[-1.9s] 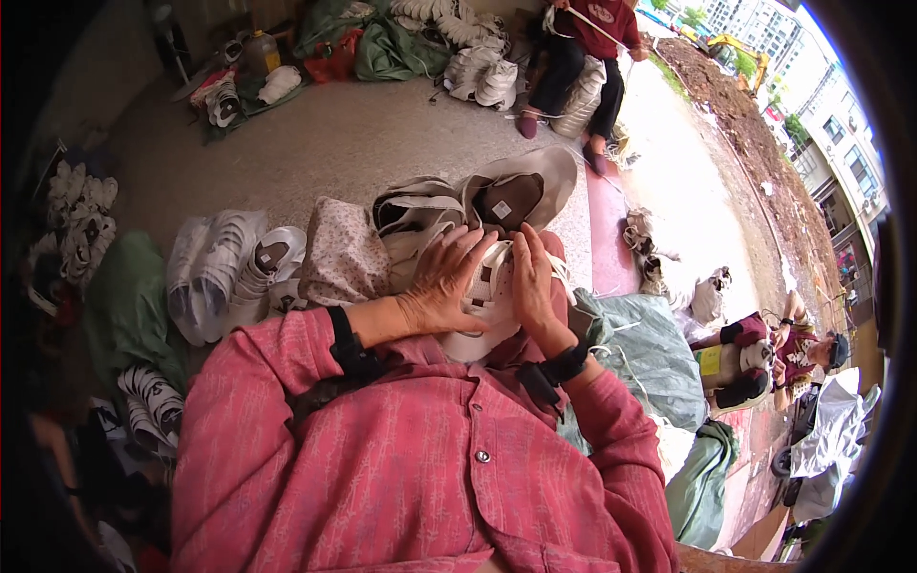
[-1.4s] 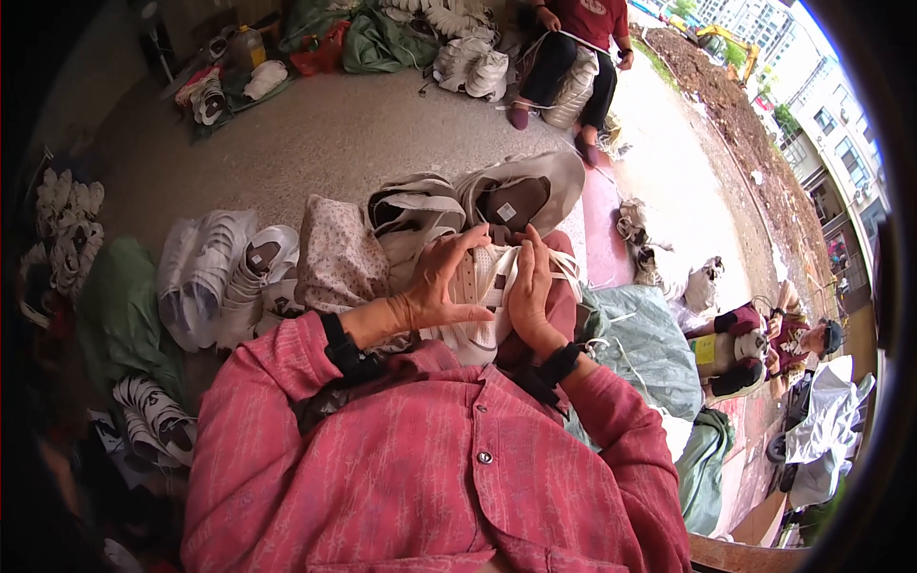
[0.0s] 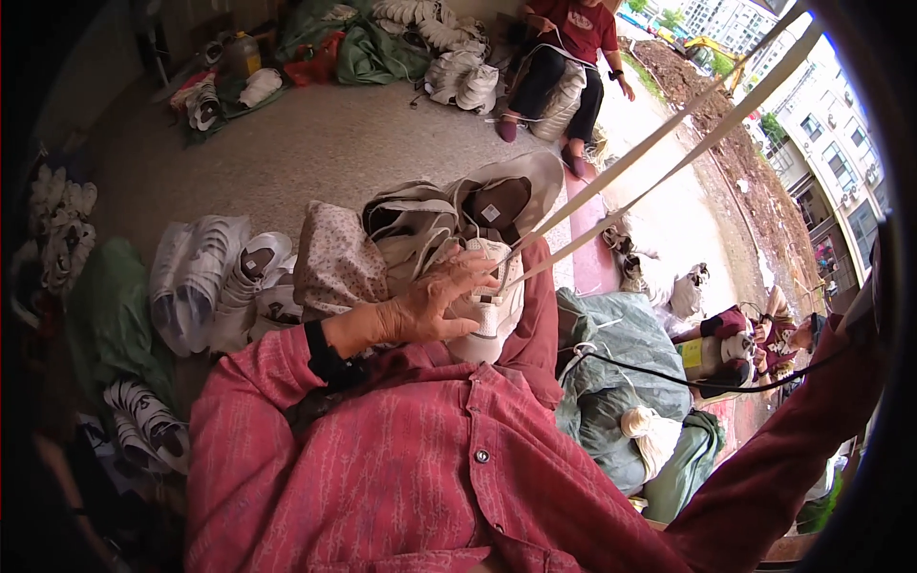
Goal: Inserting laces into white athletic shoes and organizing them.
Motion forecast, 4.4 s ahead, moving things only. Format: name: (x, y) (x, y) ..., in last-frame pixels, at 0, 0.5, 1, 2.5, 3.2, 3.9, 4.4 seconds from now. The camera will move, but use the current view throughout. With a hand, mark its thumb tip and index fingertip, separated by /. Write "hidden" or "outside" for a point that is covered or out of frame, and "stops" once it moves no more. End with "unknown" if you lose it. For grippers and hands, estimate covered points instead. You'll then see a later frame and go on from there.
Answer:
white athletic shoe upper: (489, 304) (490, 282) (463, 306) (462, 318) (456, 324) (448, 312) (451, 311)
white flat shoelace: hidden (572, 310) (461, 295) (494, 297) (489, 310) (427, 247) (479, 274)
left hand: (472, 327)/(496, 294) (494, 360)/(498, 363) (293, 257)/(298, 279) (497, 285)/(496, 285) (485, 302)/(489, 298) (324, 54)/(321, 52) (449, 279)/(460, 264)

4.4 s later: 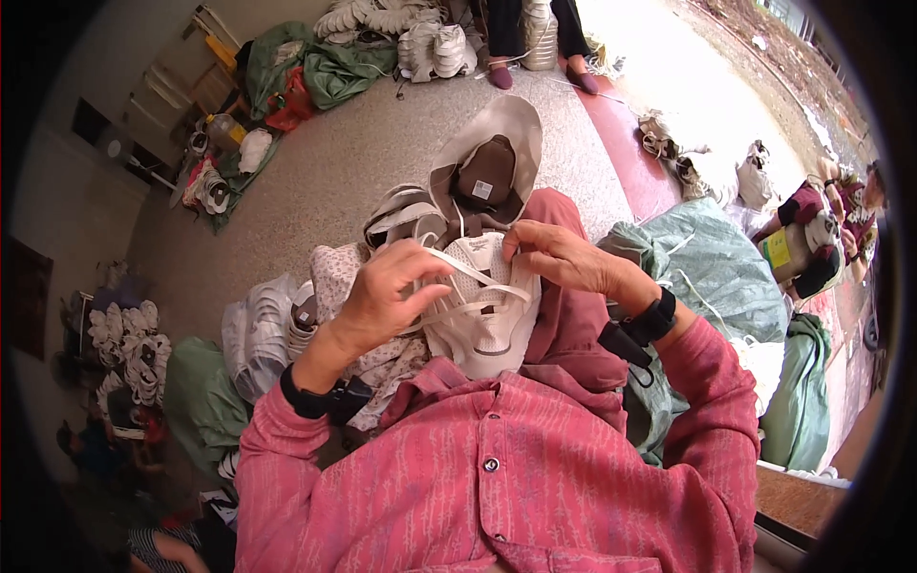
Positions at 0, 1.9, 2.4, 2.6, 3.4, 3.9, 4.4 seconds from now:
white athletic shoe upper: (483, 305) (494, 309) (494, 300) (494, 300) (489, 300) (493, 292) (493, 285)
white flat shoelace: (473, 274) (471, 308) (464, 300) (476, 296) (438, 308) (482, 302) (477, 298)
left hand: (441, 292)/(445, 273) (443, 321)/(445, 307) (215, 296)/(221, 282) (195, 316)/(198, 297) (338, 287)/(352, 279) (461, 305)/(454, 313) (464, 292)/(457, 297)
right hand: (527, 263)/(513, 258) (497, 260)/(497, 261) (786, 254)/(779, 246) (752, 284)/(748, 289) (490, 299)/(488, 297) (481, 315)/(481, 303) (486, 324)/(479, 301)

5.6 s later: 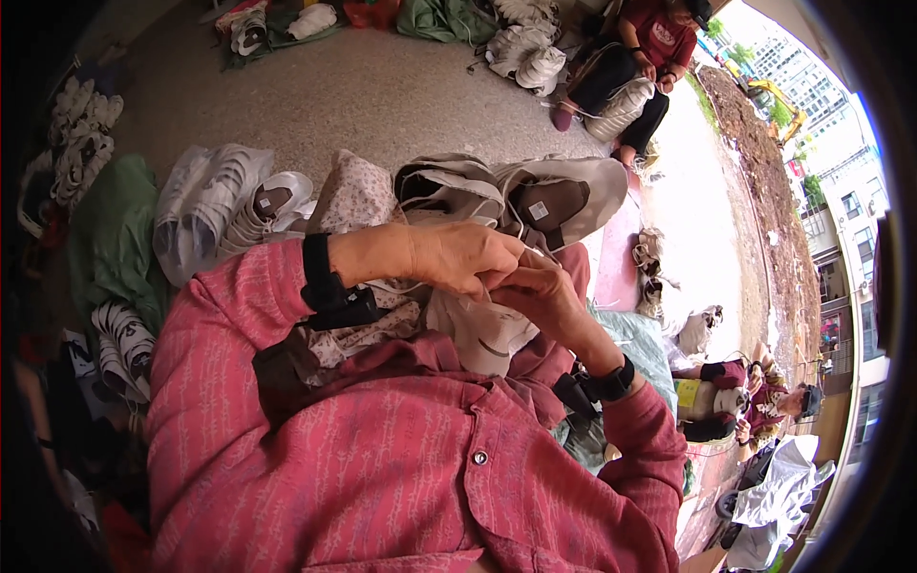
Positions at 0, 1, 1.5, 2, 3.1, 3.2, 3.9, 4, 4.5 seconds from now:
white athletic shoe upper: (484, 315) (504, 316) (496, 312) (520, 281) (494, 314) stops
white flat shoelace: (487, 294) (537, 306) (538, 288) (555, 292) (528, 297) (527, 298) (528, 309) stops
left hand: (480, 300)/(483, 282) (492, 317)/(485, 301) (502, 324)/(520, 300) (532, 361)/(533, 353) (533, 277)/(535, 273) (532, 278)/(535, 273) (524, 293)/(532, 290) (526, 294)/(533, 292) (530, 284)/(527, 279)
right hand: (494, 299)/(490, 286) (641, 223)/(638, 223) (762, 319)/(761, 320) (717, 313)/(719, 302) (552, 312)/(544, 317) (552, 311)/(544, 317) (549, 306)/(556, 279) (544, 312)/(552, 284) (536, 311)/(547, 291)

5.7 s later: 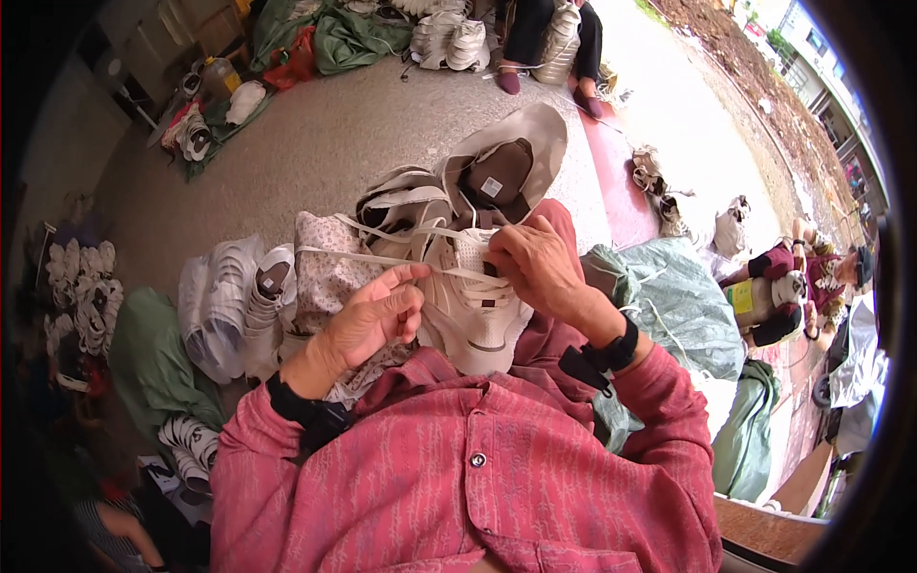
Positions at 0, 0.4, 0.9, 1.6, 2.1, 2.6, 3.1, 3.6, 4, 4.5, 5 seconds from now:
white flat shoelace: (466, 274) (481, 279) (490, 283) (450, 284) (429, 269) (397, 311) (447, 310) (349, 307) (447, 307) (452, 311) (520, 270)
left hand: (410, 291)/(424, 270) (449, 309)/(456, 275) (405, 274)/(431, 260) (422, 303)/(458, 304) (334, 241)/(355, 230) (166, 287)/(173, 278) (431, 284)/(428, 296) (461, 278)/(448, 286) (456, 276)/(463, 239) (452, 295)/(449, 269) (485, 298)/(472, 285)
right hand: (493, 261)/(497, 253) (553, 253)/(547, 242) (700, 313)/(699, 307) (499, 290)/(498, 275) (483, 299)/(483, 285) (482, 311)/(476, 304) (481, 276)/(480, 268) (482, 284)/(476, 266) (492, 266)/(481, 258) (471, 286)/(462, 277) (549, 181)/(530, 188)

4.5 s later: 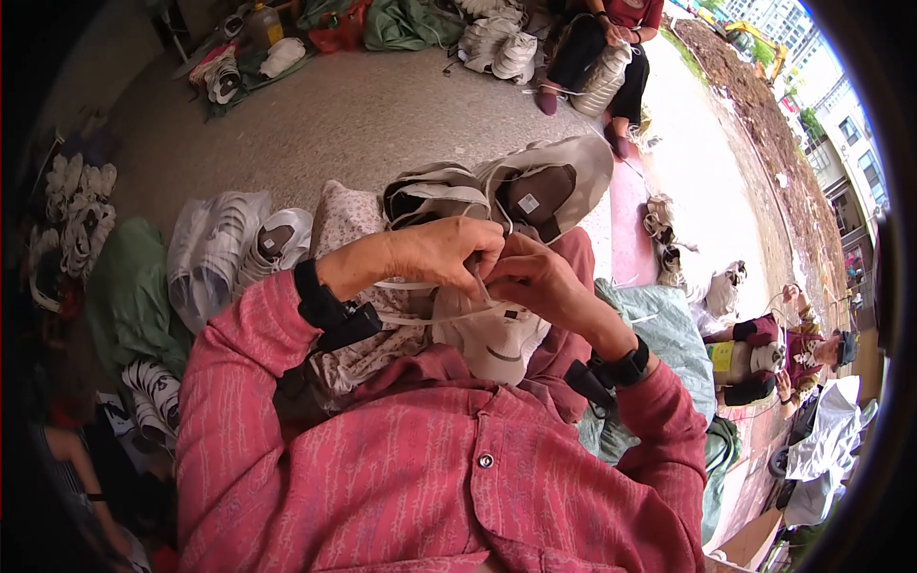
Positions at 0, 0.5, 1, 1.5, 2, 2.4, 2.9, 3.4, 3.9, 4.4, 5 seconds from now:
white flat shoelace: (473, 314) (548, 288) (524, 290) (544, 271) (532, 294) (525, 288) (538, 296) (527, 284) (525, 292) (520, 294) (529, 294)
left hand: (476, 298)/(479, 272) (507, 308)/(496, 292) (500, 293)/(492, 284) (512, 288)/(515, 273) (586, 203)/(563, 258) (110, 191)/(105, 197) (305, 201)/(324, 212) (507, 278)/(508, 272) (508, 270)/(503, 264) (516, 278)/(508, 273) (514, 269)/(537, 233)
right hand: (496, 293)/(490, 283) (595, 212)/(576, 215) (642, 188)/(639, 193) (764, 237)/(764, 243) (731, 232)/(721, 220) (571, 325)/(569, 334) (750, 361)/(744, 362) (729, 380)/(733, 365) (708, 359)/(707, 345) (655, 344)/(650, 340) (568, 303)/(565, 287)

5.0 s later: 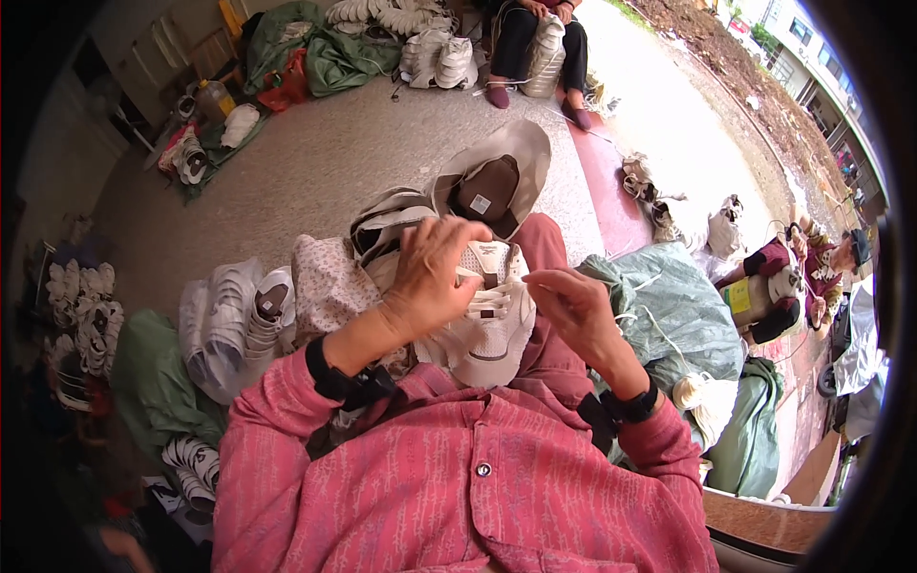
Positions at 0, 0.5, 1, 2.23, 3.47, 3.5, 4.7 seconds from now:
white flat shoelace: (494, 294) (479, 298) (478, 300) (509, 280) (478, 299) (477, 299) (466, 283)
left hand: (475, 274)/(484, 233) (481, 288)/(502, 227) (474, 289)/(496, 220) (478, 294)/(494, 251) (474, 290)/(489, 245) (475, 290)/(487, 244) (227, 307)/(218, 298)
right hand: (537, 292)/(530, 277) (512, 285)/(511, 276) (511, 295)/(507, 280) (527, 303)/(522, 295) (506, 287)/(510, 281) (507, 289)/(511, 282) (538, 293)/(537, 289)

